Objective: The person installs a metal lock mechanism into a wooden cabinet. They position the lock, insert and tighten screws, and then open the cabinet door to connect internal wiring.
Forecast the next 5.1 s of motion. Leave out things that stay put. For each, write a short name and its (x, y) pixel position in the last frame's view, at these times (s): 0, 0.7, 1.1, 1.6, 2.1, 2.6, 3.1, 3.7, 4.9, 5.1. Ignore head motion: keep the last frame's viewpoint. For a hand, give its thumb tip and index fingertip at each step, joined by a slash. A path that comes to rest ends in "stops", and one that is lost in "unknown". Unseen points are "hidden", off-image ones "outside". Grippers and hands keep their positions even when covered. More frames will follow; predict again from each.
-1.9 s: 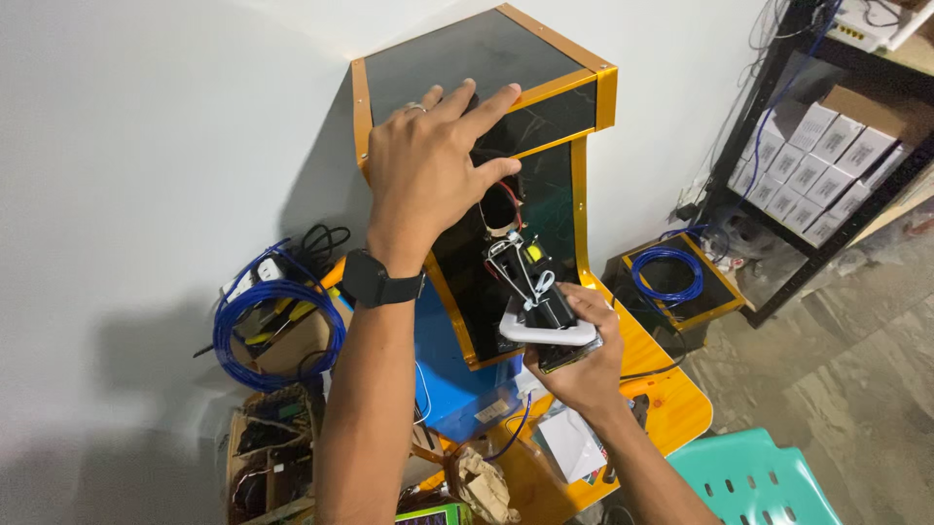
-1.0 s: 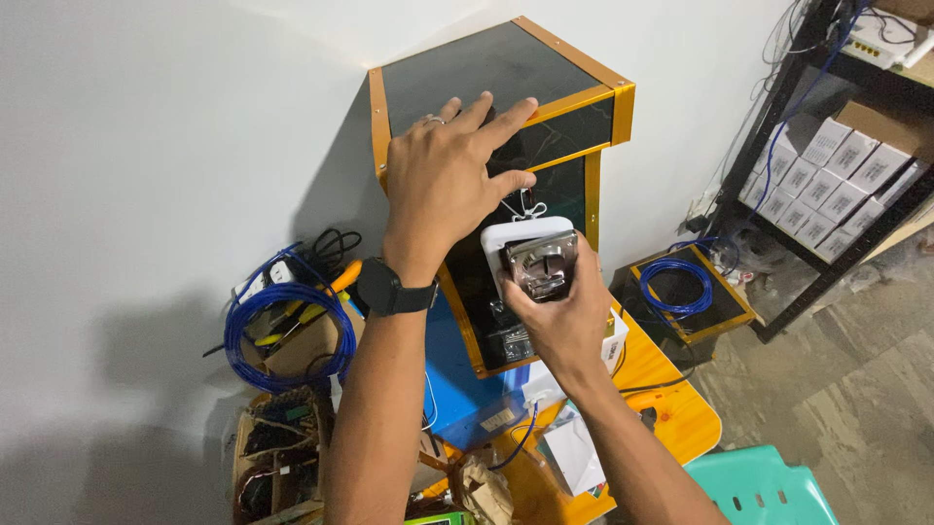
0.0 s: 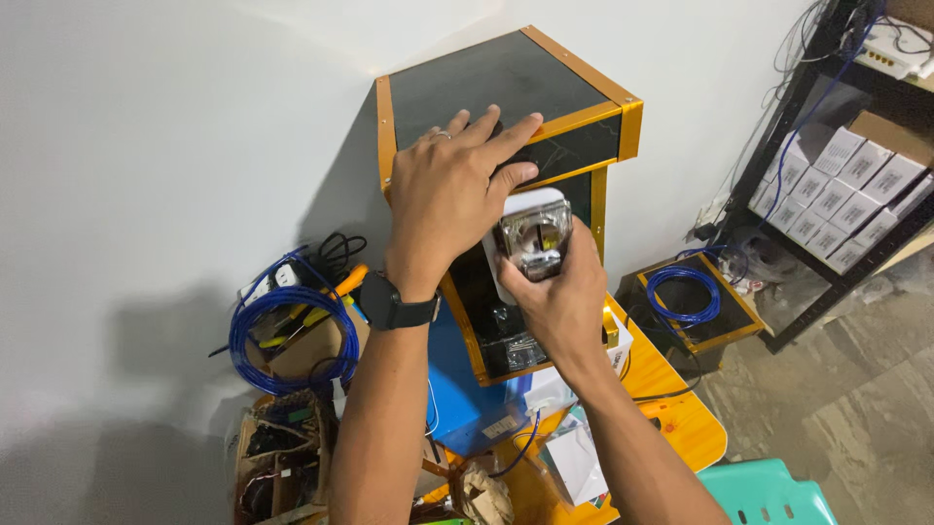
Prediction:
metal lock mechanism with white frame: (533, 238) (533, 236) (537, 237) (523, 244) (531, 248) (530, 251) (535, 249) (534, 238) (550, 247) (551, 243)
left hand: (534, 172)/(538, 118) (524, 161)/(525, 118) (526, 157)/(530, 112) (528, 149)/(535, 110) (561, 145)/(549, 106) (565, 142)/(571, 111) (553, 140)/(577, 111) (553, 147)/(566, 117) (454, 251)/(466, 257) (453, 270)/(461, 260)
right hand: (503, 258)/(540, 223) (504, 255)/(545, 218) (508, 258)/(545, 221) (497, 271)/(547, 216) (507, 275)/(553, 219) (504, 283)/(555, 223) (512, 278)/(558, 218) (516, 259)/(553, 211) (522, 278)/(553, 220) (520, 275)/(552, 218)

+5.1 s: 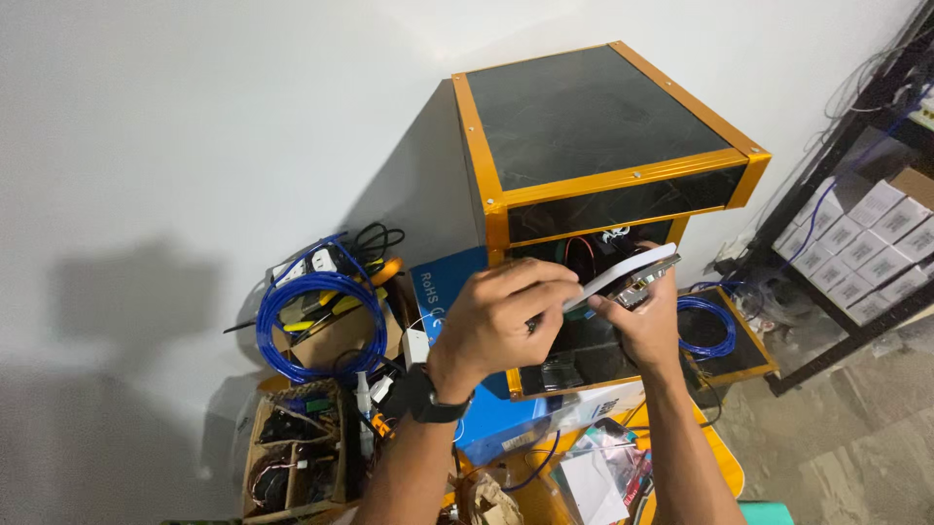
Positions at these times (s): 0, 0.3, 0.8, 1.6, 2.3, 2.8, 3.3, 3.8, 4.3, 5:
metal lock mechanism with white frame: (629, 274) (624, 277) (618, 280) (620, 287) (630, 291) (628, 295) (624, 293) (626, 292) (618, 291) (607, 285)
left hand: (556, 298)/(570, 289) (556, 270)/(573, 229) (561, 247)/(561, 235) (553, 297)/(547, 284) (577, 290)/(570, 270) (566, 276)/(562, 269) (556, 294)/(562, 277) (563, 279)/(562, 277) (567, 247)/(561, 241) (557, 256)/(553, 261)
right hand: (593, 303)/(632, 249) (593, 304)/(631, 250) (587, 298)/(663, 227) (595, 307)/(671, 232) (593, 312)/(641, 272) (593, 313)/(636, 278) (593, 312)/(640, 277) (592, 316)/(635, 278) (590, 315)/(626, 279) (573, 305)/(632, 257)

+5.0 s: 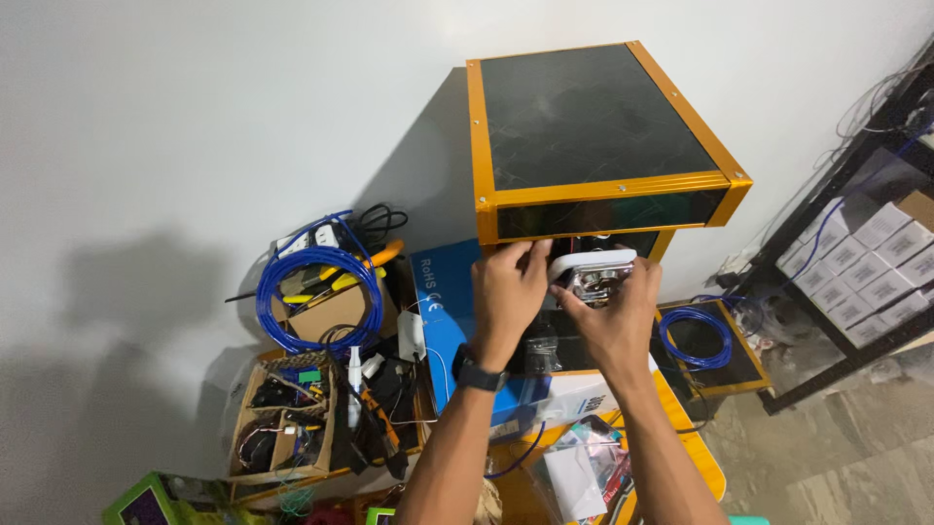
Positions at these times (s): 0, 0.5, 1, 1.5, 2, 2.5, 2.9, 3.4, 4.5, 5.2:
metal lock mechanism with white frame: (593, 274) (586, 266) (586, 265) (581, 265) (575, 265) (575, 257) stops
small clear plastic bag: (541, 354) (541, 354) (541, 354) (541, 354) (541, 354) (541, 354) (544, 354) (570, 366) (518, 416) (505, 413)
left hand: (546, 242)/(542, 247) (550, 262)/(543, 259) (557, 253)/(549, 242) (561, 257)/(546, 244) (553, 268)/(538, 259) (548, 345)/(544, 327) (548, 382)/(548, 361) (558, 369)/(557, 364) (515, 383)/(517, 387) (463, 366)/(510, 384)
right hand: (558, 291)/(618, 248) (552, 285)/(621, 233) (566, 285)/(622, 249) (592, 270)/(613, 240) (597, 279)/(610, 265) (613, 344)/(617, 332) (593, 395)/(595, 371) (596, 387)/(595, 365) (520, 399)/(527, 396) (522, 389)/(525, 392)

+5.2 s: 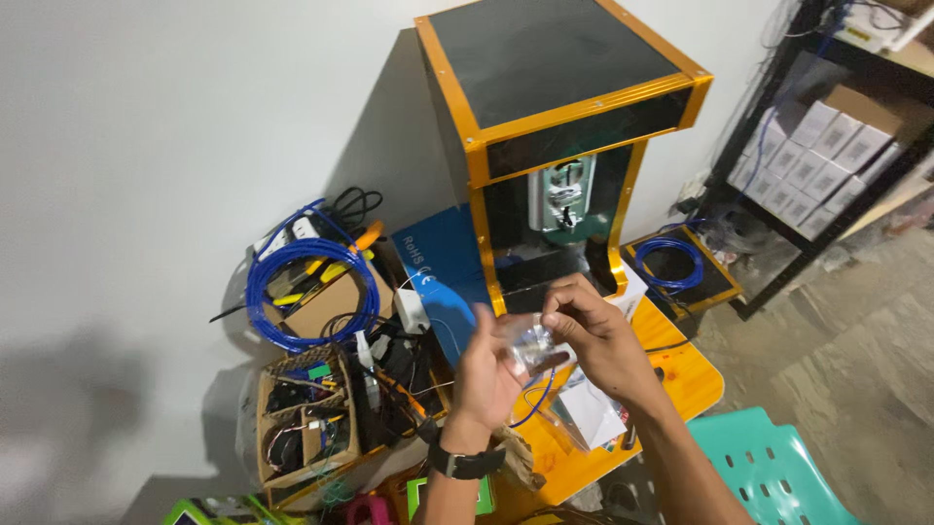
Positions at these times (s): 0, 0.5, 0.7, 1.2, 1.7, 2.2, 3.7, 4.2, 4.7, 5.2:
small clear plastic bag: (533, 346) (569, 327) (583, 335) (597, 311) (591, 306) (565, 295) (533, 290) (542, 292) (542, 290) (533, 282)
left hand: (484, 310)/(532, 317) (548, 308)/(552, 305) (575, 309)/(572, 302) (572, 287)/(579, 292) (578, 281)/(580, 282) (544, 270)/(544, 281) (520, 271)/(521, 266) (532, 280)/(537, 274) (527, 271)/(538, 275) (510, 261)/(521, 258)
right hand: (545, 318)/(549, 320) (582, 318)/(578, 303) (584, 311)/(588, 309) (595, 301)/(591, 292) (588, 286)/(590, 280) (564, 280)/(562, 272) (552, 315)/(550, 299) (545, 281)/(551, 279) (537, 282)/(537, 269) (533, 274)/(542, 266)

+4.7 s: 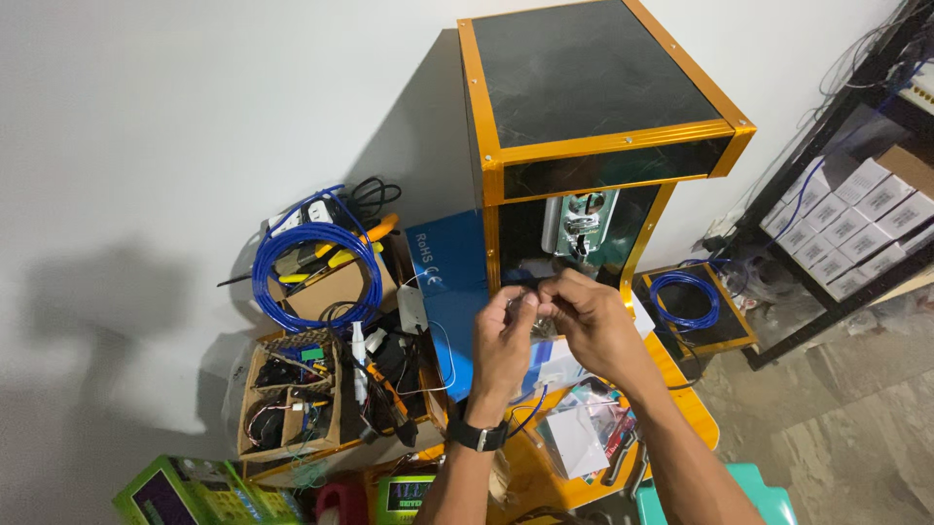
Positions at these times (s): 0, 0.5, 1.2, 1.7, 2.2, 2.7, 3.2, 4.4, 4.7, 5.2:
small clear plastic bag: (543, 321) (535, 310) (525, 320) (546, 309) (550, 312) (539, 303) (529, 313) (295, 415) (277, 437) (267, 451)
bunch of silver screws: hidden hidden hidden hidden (552, 327) (548, 319) (531, 333) (380, 396) (371, 397) (453, 360)
left hand: (532, 297)/(542, 301) (516, 283)/(527, 281) (493, 269)/(507, 283) (544, 288)/(536, 292) (541, 309)/(541, 273) (531, 311)/(528, 266) (520, 319)/(529, 292) (269, 433)/(258, 424) (263, 444)/(247, 428) (392, 365)/(411, 349)
right hand: (540, 310)/(542, 297) (537, 301)/(547, 294) (539, 339)/(547, 336) (560, 296)/(535, 299) (572, 302)/(551, 299) (561, 306)/(540, 303) (546, 307)/(525, 305) (387, 366)/(358, 385) (377, 373)/(352, 385) (460, 350)/(445, 343)

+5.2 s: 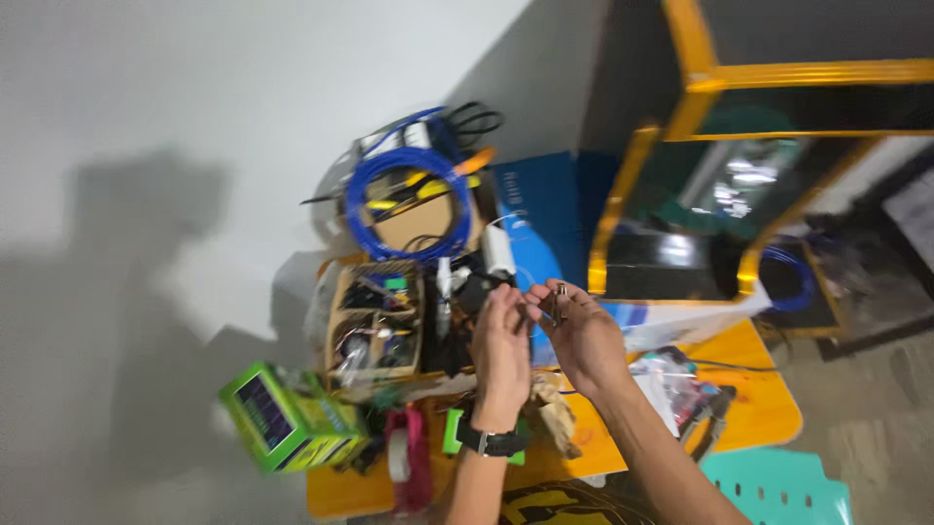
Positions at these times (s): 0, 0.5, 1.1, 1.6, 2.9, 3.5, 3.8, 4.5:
bunch of silver screws: (556, 303) (648, 290) (679, 286) hidden hidden (651, 264) (678, 269) (691, 273)
left hand: (490, 298)/(507, 286) (609, 283)/(650, 277) (665, 269)/(673, 276) (672, 255)/(686, 262) (657, 282)/(681, 262) (664, 276)/(675, 262) (685, 271)/(687, 255) (688, 279)/(680, 272)
right hand: (565, 294)/(549, 285) (666, 300)/(653, 286) (708, 292)/(695, 277) (729, 280)/(715, 263) (692, 281)/(691, 271) (688, 285)/(685, 275) (689, 283)/(687, 272) (705, 288)/(705, 283)

